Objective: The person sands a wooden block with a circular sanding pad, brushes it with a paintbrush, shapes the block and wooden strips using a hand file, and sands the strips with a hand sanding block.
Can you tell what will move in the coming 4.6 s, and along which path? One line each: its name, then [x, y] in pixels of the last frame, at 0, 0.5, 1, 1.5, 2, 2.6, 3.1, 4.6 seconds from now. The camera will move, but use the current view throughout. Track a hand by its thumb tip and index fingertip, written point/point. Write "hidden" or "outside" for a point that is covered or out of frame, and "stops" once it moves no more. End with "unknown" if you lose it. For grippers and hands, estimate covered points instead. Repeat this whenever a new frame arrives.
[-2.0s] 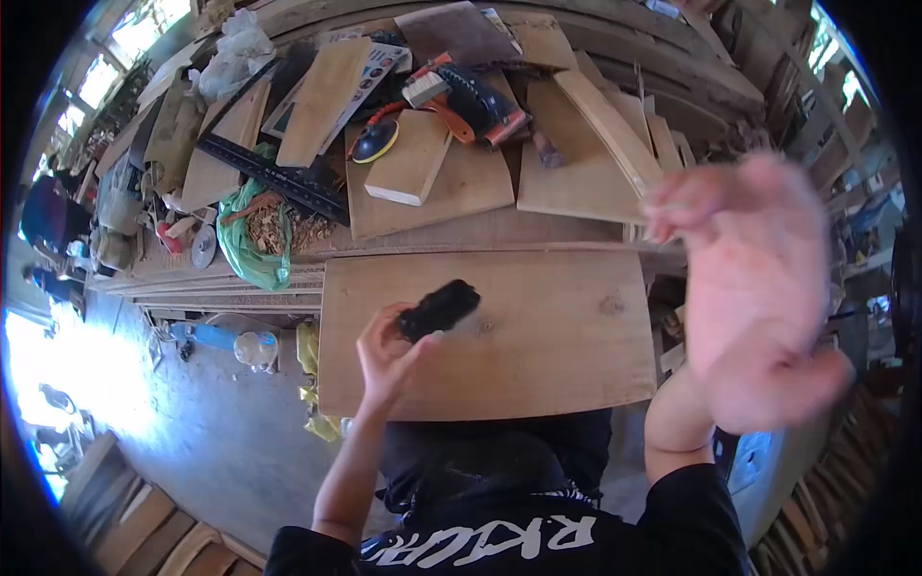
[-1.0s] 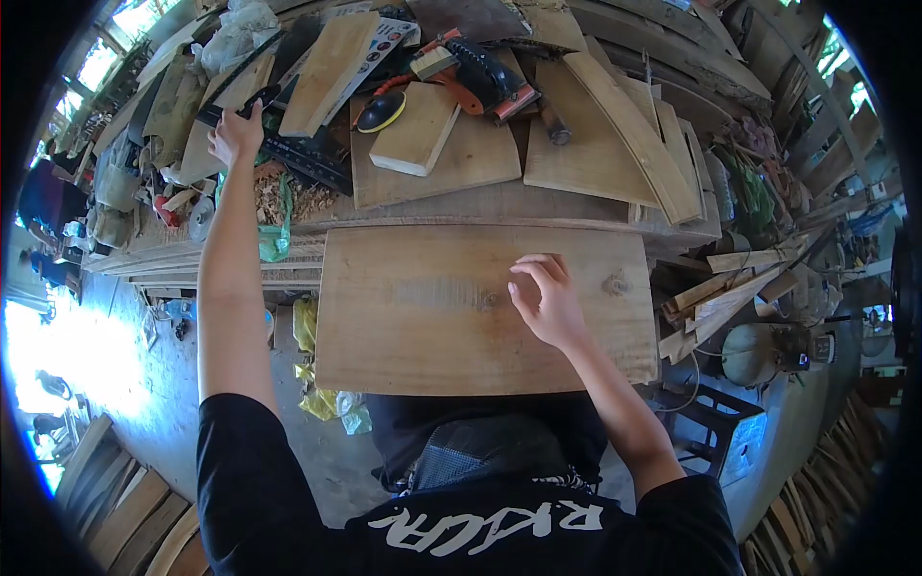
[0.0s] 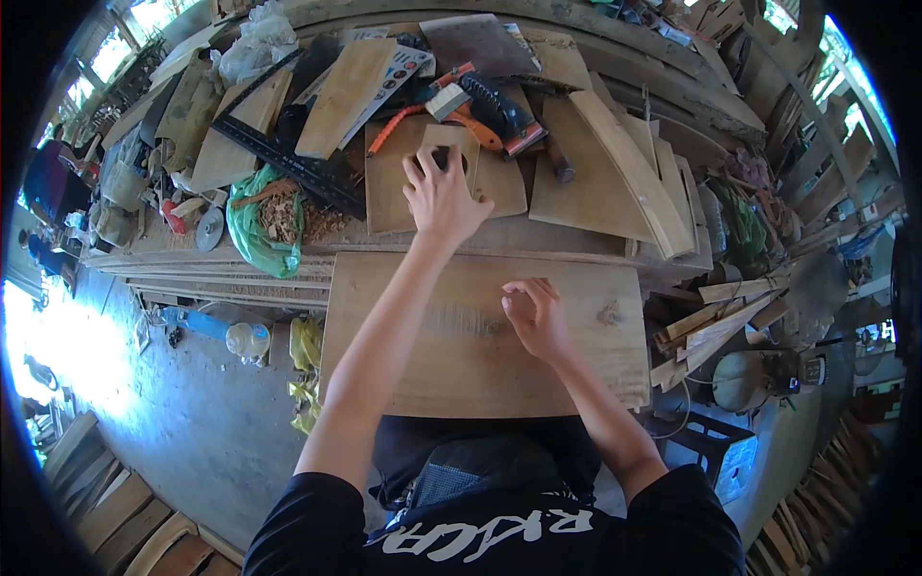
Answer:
round black and yellow sanding pad: [444, 161] [429, 210] [489, 341] [535, 287] [505, 291] [532, 295] [499, 298] [492, 303]
rectangular wooden block: [449, 161] [438, 186] [486, 344] [503, 310] [492, 305] [502, 307] [499, 307] [500, 317]
left hand: [477, 199]/[452, 145] [448, 224]/[421, 181] [490, 366]/[497, 312] [499, 353]/[475, 265] [490, 346]/[481, 258] [491, 351]/[485, 264] [489, 348]/[485, 263] [495, 354]/[483, 270]
right hand: [507, 300]/[509, 290] [514, 299]/[515, 288] [476, 357]/[485, 305] [527, 288]/[541, 273] [502, 303]/[509, 277] [526, 299]/[540, 275] [494, 306]/[506, 277] [480, 309]/[507, 277]

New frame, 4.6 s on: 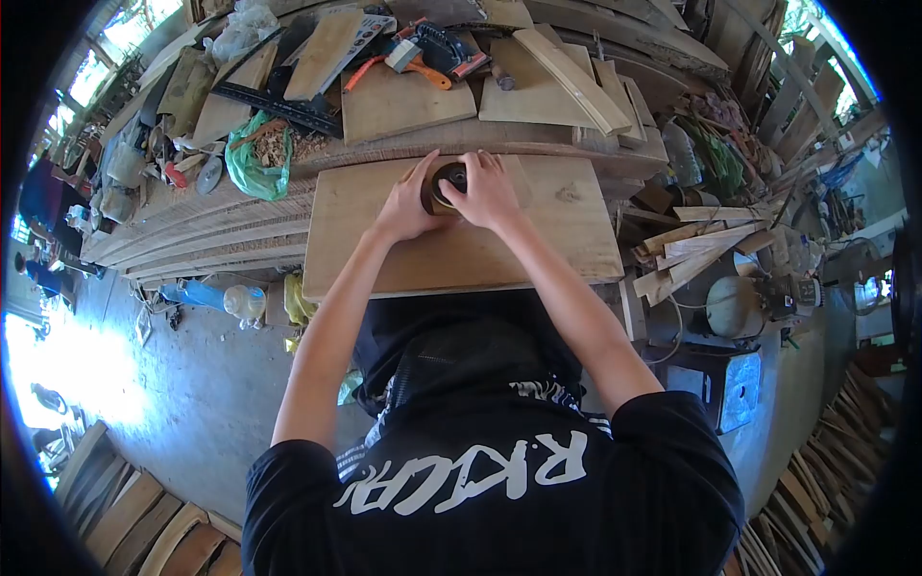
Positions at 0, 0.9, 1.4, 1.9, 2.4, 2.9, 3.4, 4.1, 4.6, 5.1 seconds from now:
round black and yellow sanding pad: [451, 183] [450, 189] [472, 183] [484, 173] [492, 167] [482, 166] [436, 162] [451, 166] [437, 159] [434, 175]
rectangular wooden block: [458, 190] [458, 194] [459, 190] [462, 188] [462, 186] [462, 182] [471, 184] [478, 186] [468, 190] [471, 193]
left hand: [457, 222]/[438, 149] [455, 222]/[438, 154] [456, 221]/[438, 153] [455, 220]/[438, 151] [456, 221]/[440, 150] [455, 194]/[449, 147] [448, 174]/[437, 142] [462, 180]/[453, 145] [448, 174]/[439, 140] [449, 191]/[433, 153]
right hand: [440, 184]/[462, 160] [442, 191]/[460, 164] [463, 182]/[481, 159] [476, 171]/[498, 154] [483, 168]/[510, 152] [474, 168]/[503, 149] [482, 209]/[497, 159] [479, 214]/[494, 165] [473, 215]/[492, 156] [474, 217]/[509, 145]

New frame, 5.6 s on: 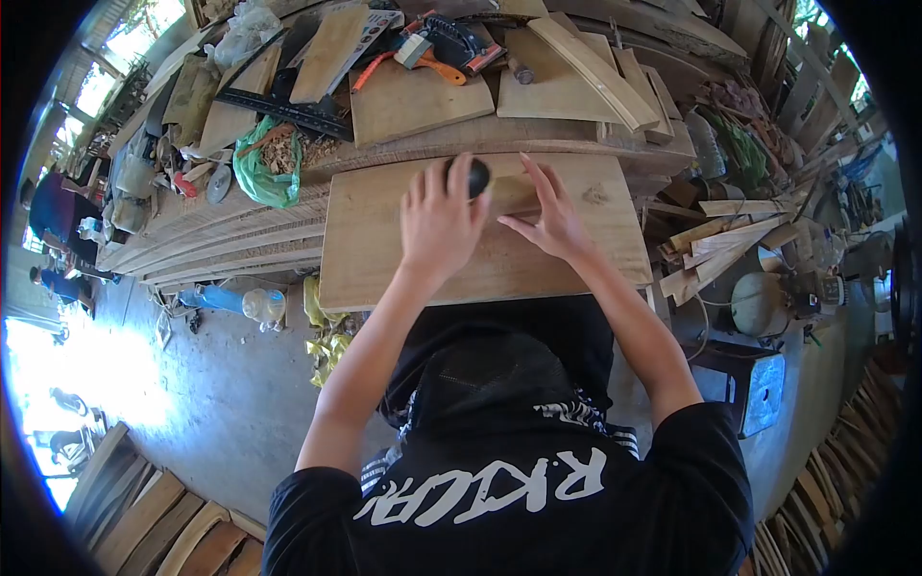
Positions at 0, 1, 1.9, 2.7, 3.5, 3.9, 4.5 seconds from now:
round black and yellow sanding pad: [467, 177] [483, 225] [512, 204] [534, 190] [480, 201] [451, 201] [474, 206]
rectangular wooden block: [497, 197] [507, 237] [482, 233] [484, 232] [457, 224] [457, 219] [477, 233]
left hand: [483, 195]/[466, 155] [486, 247]/[483, 206] [480, 261]/[448, 191] [479, 272]/[438, 212] [453, 246]/[436, 210] [438, 228]/[409, 160] [486, 232]/[474, 183]
right hand: [505, 218]/[523, 156] [519, 258]/[522, 231] [502, 208]/[506, 183] [523, 187]/[533, 166] [474, 203]/[480, 173] [441, 220]/[455, 171] [486, 232]/[477, 156]

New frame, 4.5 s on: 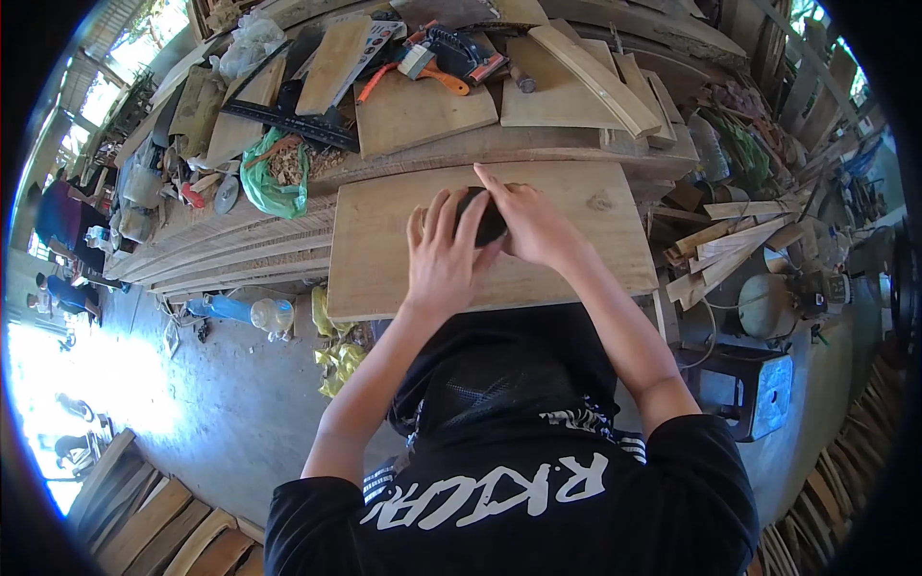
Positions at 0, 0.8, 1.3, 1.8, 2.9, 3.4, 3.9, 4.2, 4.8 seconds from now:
round black and yellow sanding pad: [480, 216] [460, 240] [452, 220] [393, 112] stops
rectangular wooden block: [483, 242] [484, 271] [481, 254] [480, 250] [483, 256] [494, 250] [482, 261] stops
orange-handled paintbrush: [432, 71] [432, 71] [432, 71] [432, 71] [455, 156] [533, 186] [493, 230] [468, 261] [491, 228]
left hand: [492, 241]/[479, 193] [467, 252]/[464, 222] [461, 238]/[455, 202] [409, 116]/[395, 93] [439, 176]/[441, 143] [485, 287]/[456, 212] [486, 286]/[454, 212] stops
right hand: [492, 241]/[482, 166] [490, 284]/[496, 239] [490, 285]/[495, 222] [491, 283]/[490, 222] [490, 234]/[503, 174] [516, 203]/[517, 195] [486, 244]/[486, 245] [468, 280]/[472, 277] [482, 237]/[478, 233]

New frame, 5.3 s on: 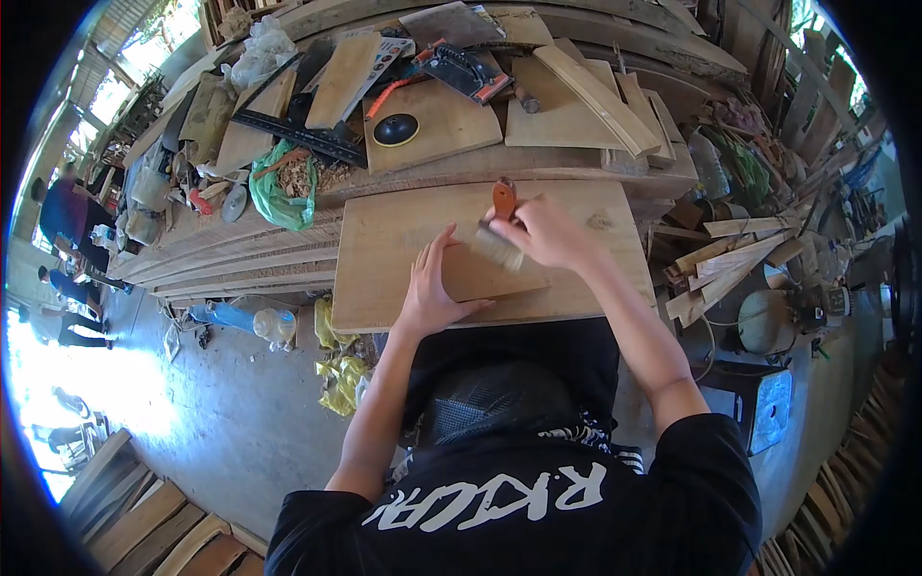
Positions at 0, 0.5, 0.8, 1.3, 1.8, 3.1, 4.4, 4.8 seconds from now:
rectangular wooden block: [493, 274] [491, 270] [484, 276] [481, 273] [477, 265] [501, 260] [513, 301] [513, 305]
orange-handled paintbrush: [501, 225] [497, 214] [447, 265] [402, 254] [489, 306] [445, 235] [503, 219] [519, 232]
left hand: [486, 303]/[451, 225] [488, 301]/[450, 224] [475, 310]/[450, 240] [401, 240]/[401, 236] [493, 331]/[510, 309] [451, 215]/[431, 226] [483, 312]/[474, 275] [494, 333]/[489, 291]
right hand: [492, 231]/[499, 231] [485, 227]/[502, 229] [451, 279]/[465, 272] [483, 293]/[484, 234] [496, 299]/[486, 235] [511, 282]/[520, 233] [495, 221]/[474, 231] [513, 239]/[501, 244]

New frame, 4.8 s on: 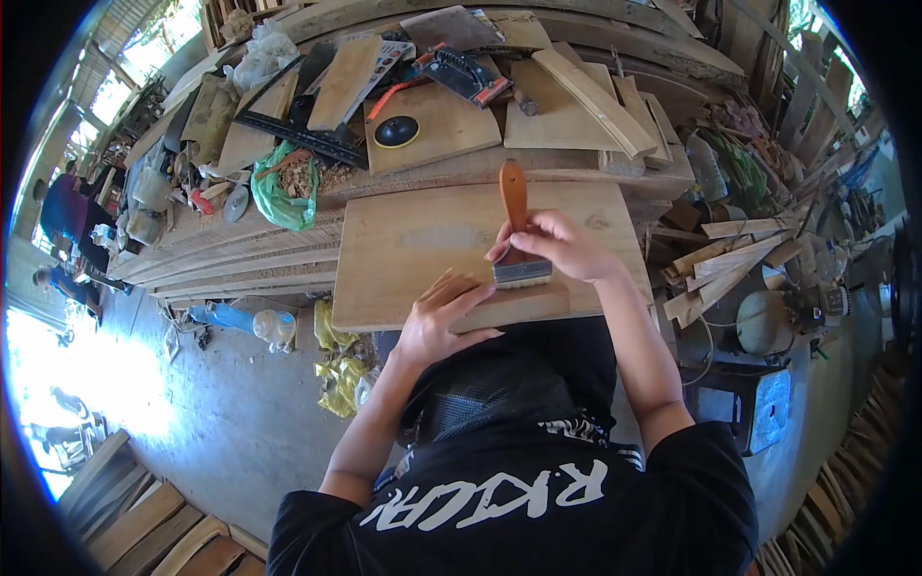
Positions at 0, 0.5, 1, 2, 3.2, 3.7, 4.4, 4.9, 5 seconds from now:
rectangular wooden block: [511, 302] [517, 279] [511, 275] [502, 263] [481, 259] [486, 252] [490, 266] [489, 286] [489, 284]
orange-handled paintbrush: [517, 230] [526, 207] [509, 223] [465, 255] [399, 212] [486, 198] [495, 127] [467, 132] [467, 132]
left hand: [494, 330]/[488, 289] [500, 310]/[499, 272] [493, 295]/[491, 263] [481, 253]/[474, 246] [401, 185]/[394, 191] [497, 201]/[491, 195] [503, 280]/[477, 252] [504, 313]/[484, 285] [504, 311]/[486, 287]
right hand: [512, 237]/[500, 243] [520, 214]/[512, 214] [503, 223]/[492, 222] [513, 284]/[527, 230] [502, 277]/[508, 208] [486, 269]/[502, 197] [493, 155]/[510, 145] [476, 132]/[490, 109] [491, 119]/[503, 96]

